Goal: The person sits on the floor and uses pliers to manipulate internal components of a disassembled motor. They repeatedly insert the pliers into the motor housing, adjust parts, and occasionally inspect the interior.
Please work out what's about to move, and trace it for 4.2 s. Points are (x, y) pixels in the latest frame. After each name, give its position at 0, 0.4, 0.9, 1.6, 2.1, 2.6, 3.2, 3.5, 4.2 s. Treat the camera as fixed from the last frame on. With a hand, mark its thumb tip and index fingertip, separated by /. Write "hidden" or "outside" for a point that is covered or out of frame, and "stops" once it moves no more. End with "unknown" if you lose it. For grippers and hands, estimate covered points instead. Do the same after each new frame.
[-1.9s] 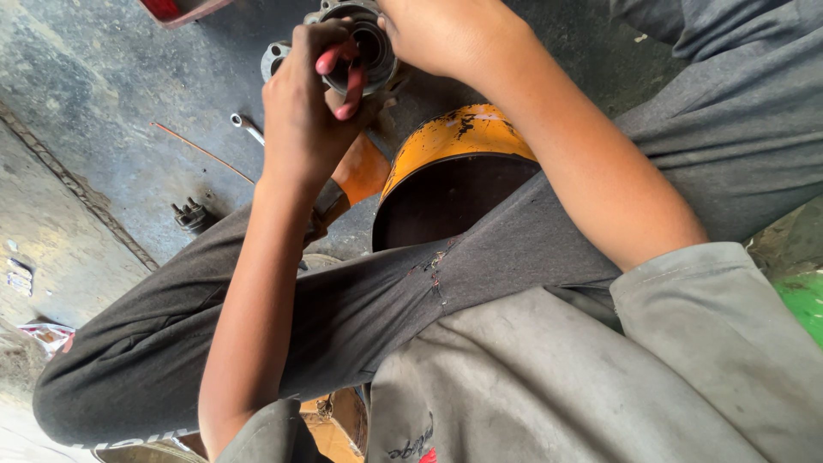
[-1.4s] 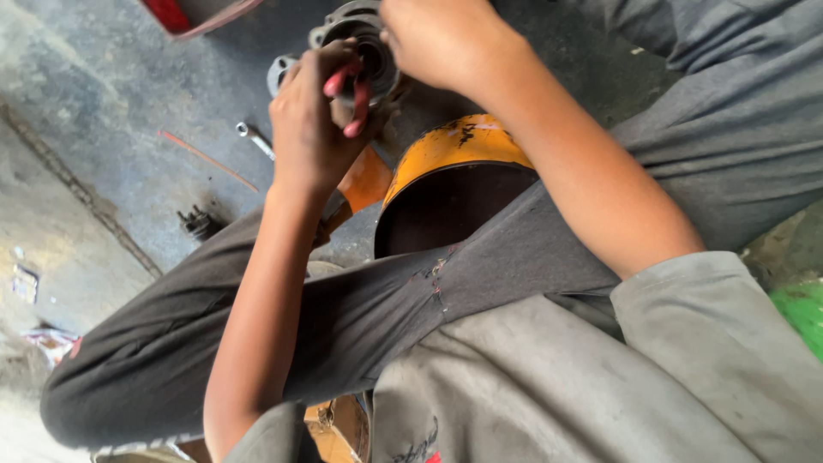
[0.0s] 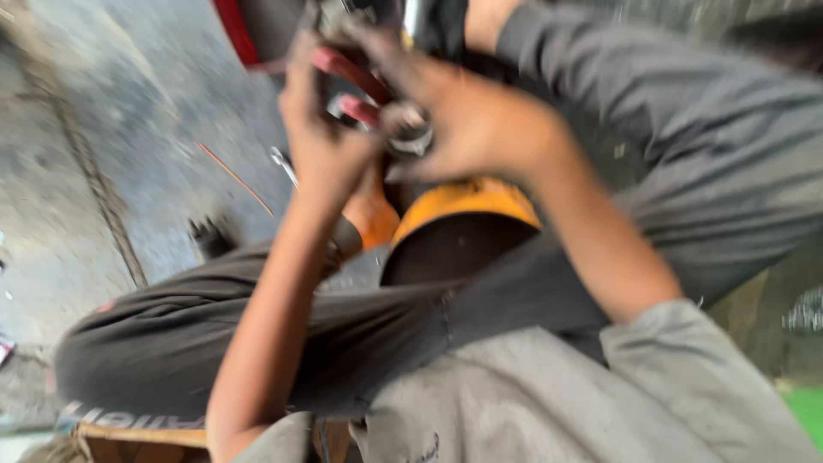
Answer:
red-handled pliers: (359, 93) (453, 66) (440, 34) (440, 49) (441, 54) (447, 51) (434, 48) (422, 24) (411, 35)
metal motor housing: (404, 129) (404, 129) (426, 94) (429, 95) (433, 96) (441, 89) (435, 95) (431, 88) (407, 87)
left hand: (427, 113)/(354, 30) (366, 47)/(321, 22) (397, 40)/(388, 63) (398, 55)/(392, 66) (402, 55)/(395, 64) (404, 48)/(397, 44) (424, 91)/(411, 33) (411, 69)/(404, 20) (450, 169)/(441, 131)
right hand: (395, 155)/(353, 31) (460, 52)/outside outside outside (487, 20)/(460, 21) (485, 1)/(466, 3) (444, 12)/(424, 21) outside/(411, 0) (424, 7)/(398, 13)

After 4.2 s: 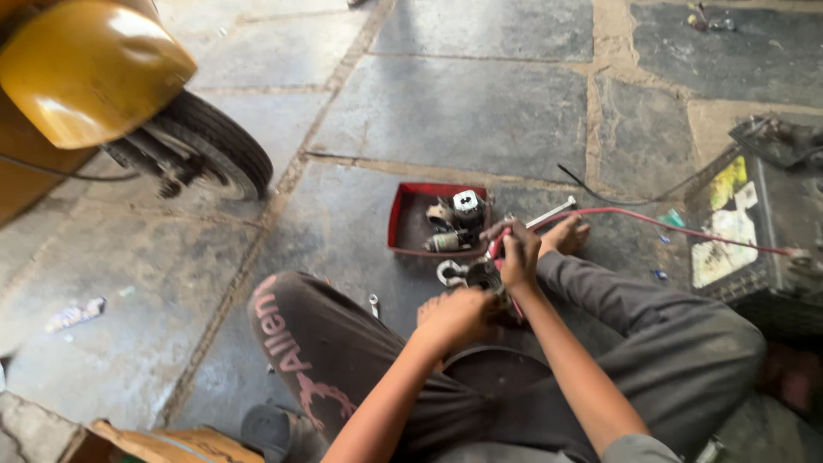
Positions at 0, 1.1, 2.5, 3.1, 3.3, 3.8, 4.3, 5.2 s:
left hand: (498, 335)/(496, 310) (553, 289)/(560, 273) unknown
right hand: (507, 236)/(493, 237) (548, 299)/(556, 290) (533, 256)/(534, 248) (539, 263)/(540, 258) (541, 261)/(541, 257) (541, 255)/(540, 253) (543, 257)/(541, 256) (521, 257)/(516, 256)

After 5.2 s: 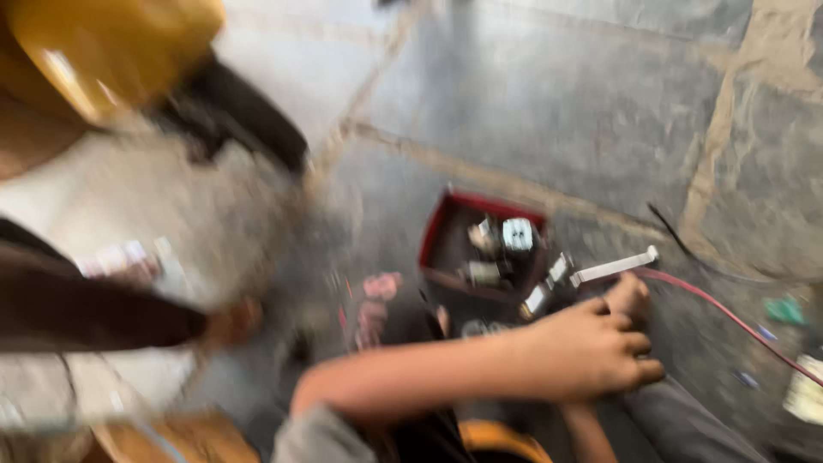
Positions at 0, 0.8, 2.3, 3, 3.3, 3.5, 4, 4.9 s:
red-handled pliers: hidden (597, 348) (511, 350) (515, 367) (521, 374) (523, 377) (513, 376) (515, 368)
left hand: (627, 375)/(646, 370) (573, 357)/(604, 306) (511, 372)/(520, 339) (513, 391)/(526, 351) (518, 397)/(531, 354) (518, 401)/(530, 359) (511, 399)/(526, 357) (511, 389)/(527, 348)
right hand: (567, 322)/(562, 320) (601, 344)/(621, 317) (558, 405)/(572, 397) (553, 402)/(564, 388) stops

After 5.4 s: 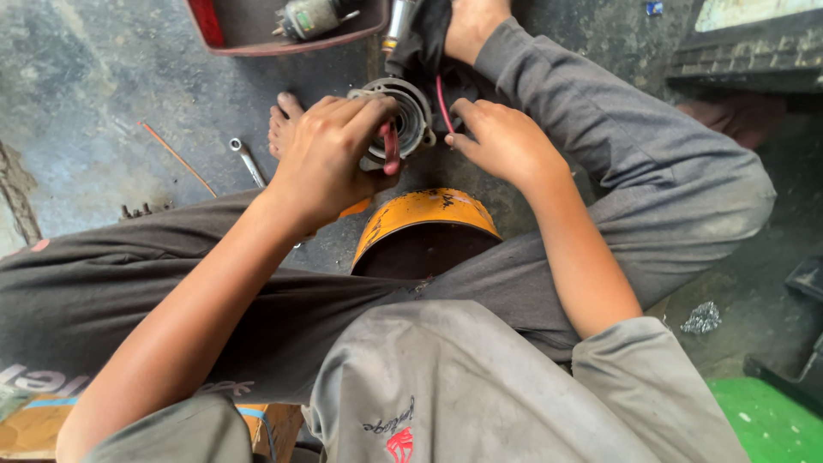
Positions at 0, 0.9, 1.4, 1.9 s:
right hand: (449, 140)/(459, 112) (441, 148)/(452, 123) (437, 153)/(451, 131) (433, 152)/(446, 133)

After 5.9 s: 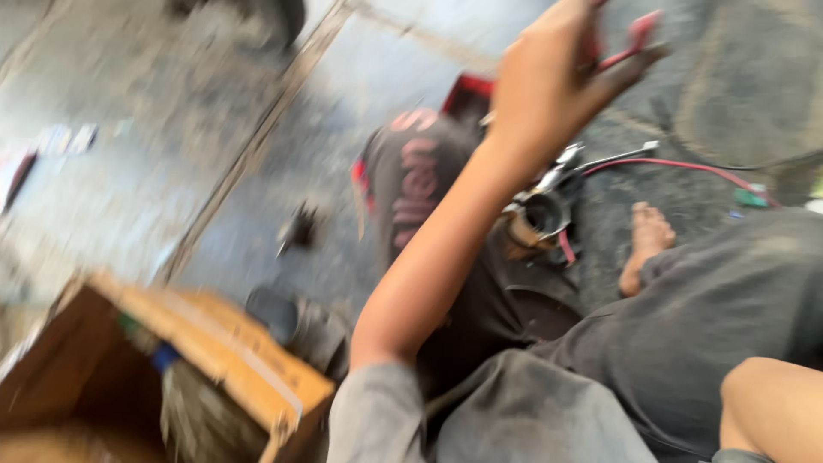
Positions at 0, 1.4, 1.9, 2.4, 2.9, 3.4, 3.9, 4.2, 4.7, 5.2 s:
red-handled pliers: (617, 46) (589, 58) (593, 74) (614, 110) (661, 129) (576, 194) (549, 198) (549, 203) (545, 206) (550, 213)
left hand: (647, 61)/(594, 31) (632, 73)/(585, 26) (640, 89)/(598, 35) (642, 128)/(614, 68) (682, 140)/(663, 96) (618, 187)/(607, 148) (598, 230)/(627, 133) (578, 237)/(621, 147) (570, 242)/(610, 161) (567, 242)/(606, 162)

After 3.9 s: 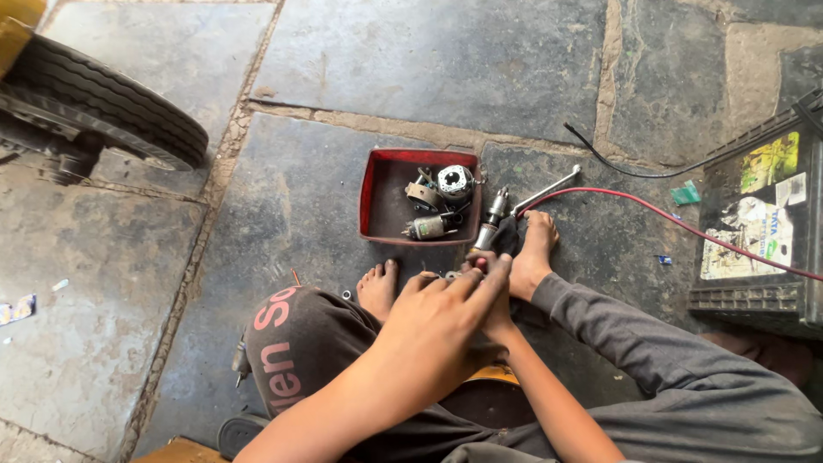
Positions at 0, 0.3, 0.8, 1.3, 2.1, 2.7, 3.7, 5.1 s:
red-handled pliers: (481, 264) (482, 270) (477, 278) (483, 284) (492, 303) (484, 310) (641, 319) (619, 316)
metal motor housing: (453, 282) (453, 282) (453, 282) (453, 282) (453, 282) (453, 282) (468, 295) (470, 293)
left hand: (500, 357)/(500, 255) (487, 361)/(501, 266) (483, 362)/(499, 274) (480, 363)/(495, 275) (464, 363)/(478, 276) (459, 361)/(475, 276) (471, 330)/(474, 313) (477, 341)/(482, 296)
right hand: (466, 273)/(469, 263) (464, 272)/(467, 267) (464, 279)/(465, 273) (467, 280)/(464, 275) (481, 278)/(471, 273) (469, 286)/(465, 279) (670, 308)/(650, 283) (629, 304)/(622, 278)

